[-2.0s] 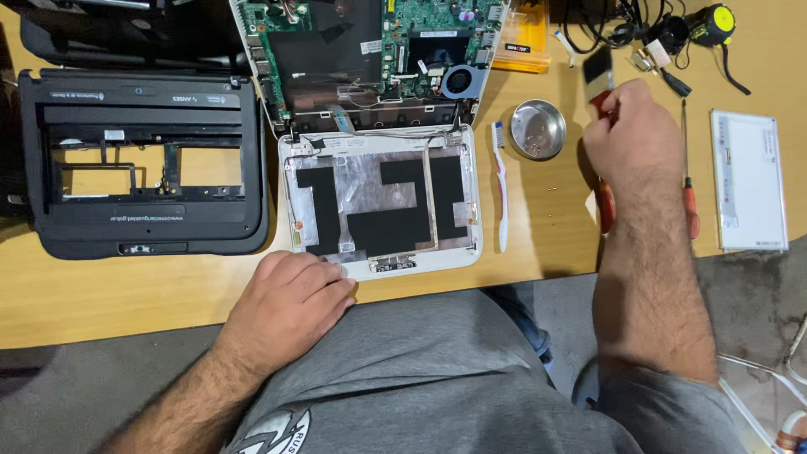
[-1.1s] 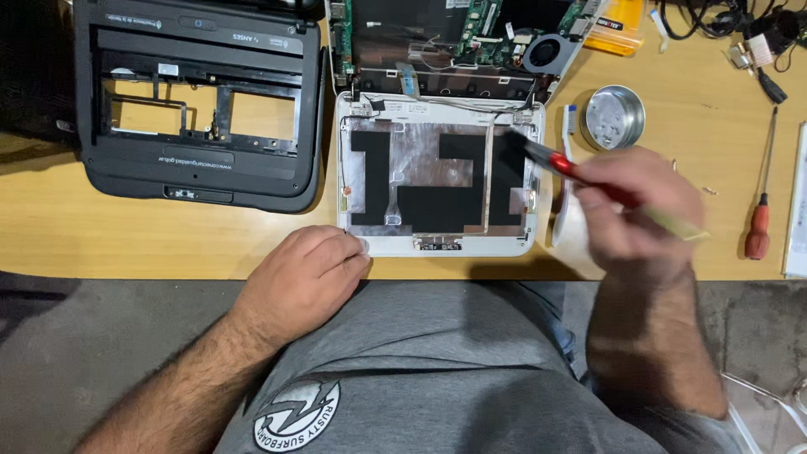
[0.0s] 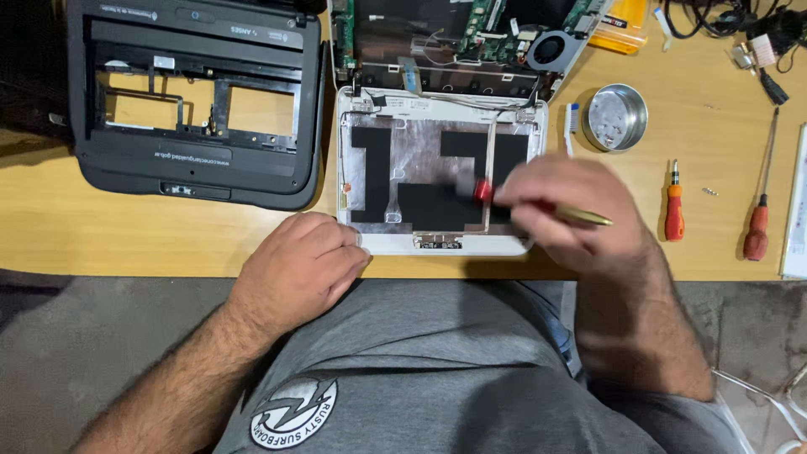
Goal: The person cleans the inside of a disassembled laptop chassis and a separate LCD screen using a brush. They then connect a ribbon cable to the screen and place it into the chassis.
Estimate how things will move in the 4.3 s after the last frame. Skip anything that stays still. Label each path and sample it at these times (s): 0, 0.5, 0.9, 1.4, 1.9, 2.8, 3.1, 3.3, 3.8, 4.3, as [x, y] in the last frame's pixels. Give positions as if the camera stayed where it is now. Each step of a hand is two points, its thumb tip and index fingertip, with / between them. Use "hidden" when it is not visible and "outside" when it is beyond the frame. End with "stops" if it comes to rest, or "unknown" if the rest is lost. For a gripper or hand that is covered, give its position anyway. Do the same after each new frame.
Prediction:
red-handled paintbrush: [494, 194] [434, 231] [417, 244] [388, 172] [392, 253] [501, 150] [392, 180] [436, 165] [380, 167] [502, 185]
right hand: [523, 217]/[502, 213] [454, 247]/[432, 246] [440, 260]/[415, 264] [396, 205]/[392, 205] [410, 278]/[386, 275] [499, 179]/[496, 162] [425, 220]/[390, 204] [440, 195]/[439, 183] [384, 200]/[377, 186] [509, 214]/[492, 200]

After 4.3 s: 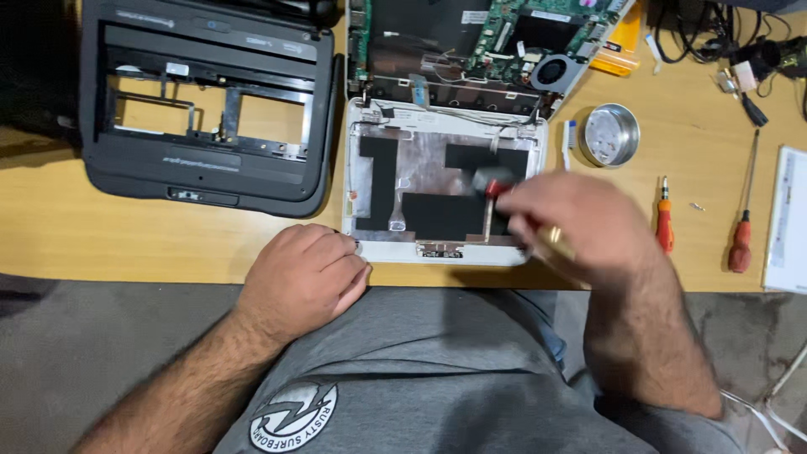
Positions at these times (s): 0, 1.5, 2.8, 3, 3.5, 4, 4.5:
red-handled paintbrush: [504, 197] [588, 261] [463, 266] [526, 266] [378, 243] [425, 163] [395, 208]
right hand: [511, 225]/[494, 211] [591, 291]/[585, 262] [478, 293]/[454, 289] [539, 284]/[520, 282] [396, 268]/[383, 258] [428, 203]/[419, 193] [414, 241]/[409, 245]

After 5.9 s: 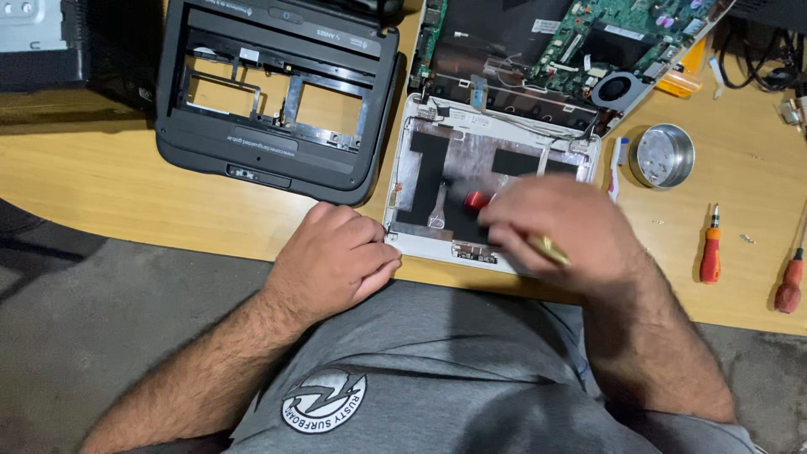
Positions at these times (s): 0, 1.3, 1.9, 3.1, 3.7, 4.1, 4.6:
red-handled paintbrush: [485, 207] [553, 150] [554, 170] [592, 203] [611, 205] [635, 224] [637, 234]
right hand: [498, 238]/[485, 235] [543, 152]/[560, 161] [543, 194]/[541, 173] [560, 223]/[551, 207] [583, 227]/[581, 212] [616, 244]/[607, 239] [614, 251]/[607, 246]

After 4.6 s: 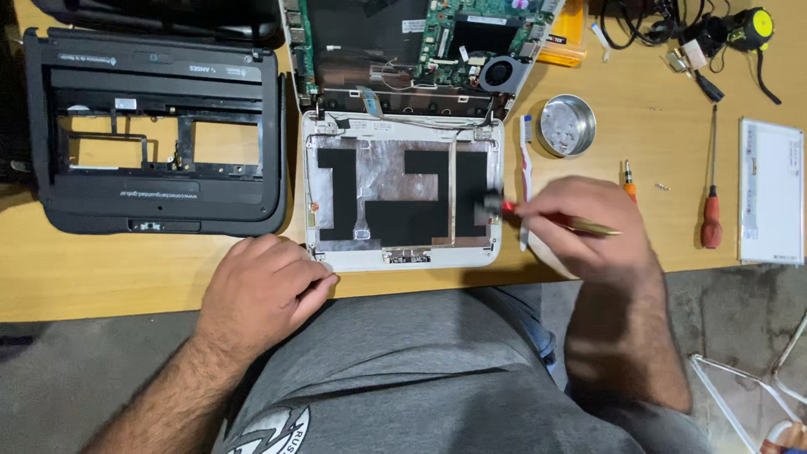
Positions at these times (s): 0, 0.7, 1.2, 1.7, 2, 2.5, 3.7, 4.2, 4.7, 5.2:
red-handled paintbrush: [521, 211] [538, 176] [594, 157] [526, 172] [504, 182] stops
tiny plastic fragment: hidden hidden hidden hidden hidden hidden hidden hidden [495, 145] [523, 132]
right hand: [527, 227]/[520, 223] [540, 209]/[533, 187] [564, 209]/[570, 193] [503, 262]/[508, 194] [498, 268]/[505, 204] [505, 163]/[501, 142] [500, 147]/[507, 152] [511, 156]/[508, 156] [504, 157]/[499, 151] [540, 137]/[538, 129]

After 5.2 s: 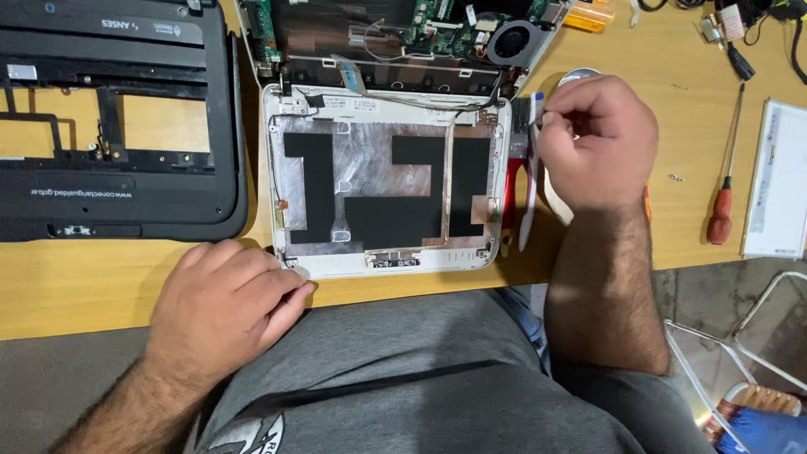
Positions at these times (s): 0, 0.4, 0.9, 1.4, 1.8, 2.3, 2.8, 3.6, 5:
tiny plastic fragment: [537, 119] [518, 124] [503, 144] [497, 156] [471, 202] [464, 198] [471, 205] [466, 210] [529, 149]
left hand: [311, 293]/[294, 289] [325, 295]/[290, 296] [378, 295]/[361, 272] [409, 277]/[405, 245] [466, 213]/[471, 204] [454, 201]/[458, 201] [465, 213]/[469, 215] [458, 214]/[460, 218] [442, 271]/[435, 255]
right hand: [557, 125]/[556, 117] [537, 128]/[523, 120] [522, 147]/[511, 144] [504, 167]/[529, 141] [472, 204]/[486, 181] [465, 215]/[468, 204] [476, 209]/[473, 209] [471, 224]/[473, 213] [535, 155]/[540, 147]

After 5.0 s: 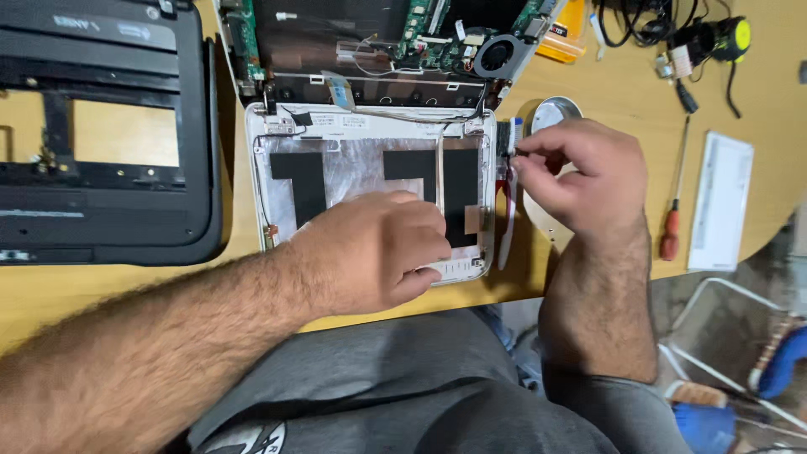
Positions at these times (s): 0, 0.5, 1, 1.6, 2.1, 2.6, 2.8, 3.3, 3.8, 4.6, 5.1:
tiny plastic fragment: [511, 155] [484, 140] [478, 143] [480, 135] [474, 139] [487, 133] [482, 137] [478, 138] [476, 143] hidden hidden
left hand: [437, 282]/[430, 267] [428, 280]/[413, 269] [426, 277]/[412, 273] [425, 267]/[419, 273] [424, 272]/[413, 277] [418, 262]/[410, 274] [422, 269]/[409, 274] [424, 275]/[412, 271] [421, 265]/[409, 273] [410, 255]/[403, 276] [417, 269]/[411, 272]
right hand: [517, 161]/[521, 153] [490, 150]/[490, 146] [481, 151]/[487, 147] [492, 139]/[486, 143] [487, 145]/[486, 150] [503, 141]/[491, 133] [496, 145]/[485, 138] [494, 148]/[482, 138] [484, 146]/[480, 148] [537, 114]/[532, 118] [492, 145]/[489, 150]

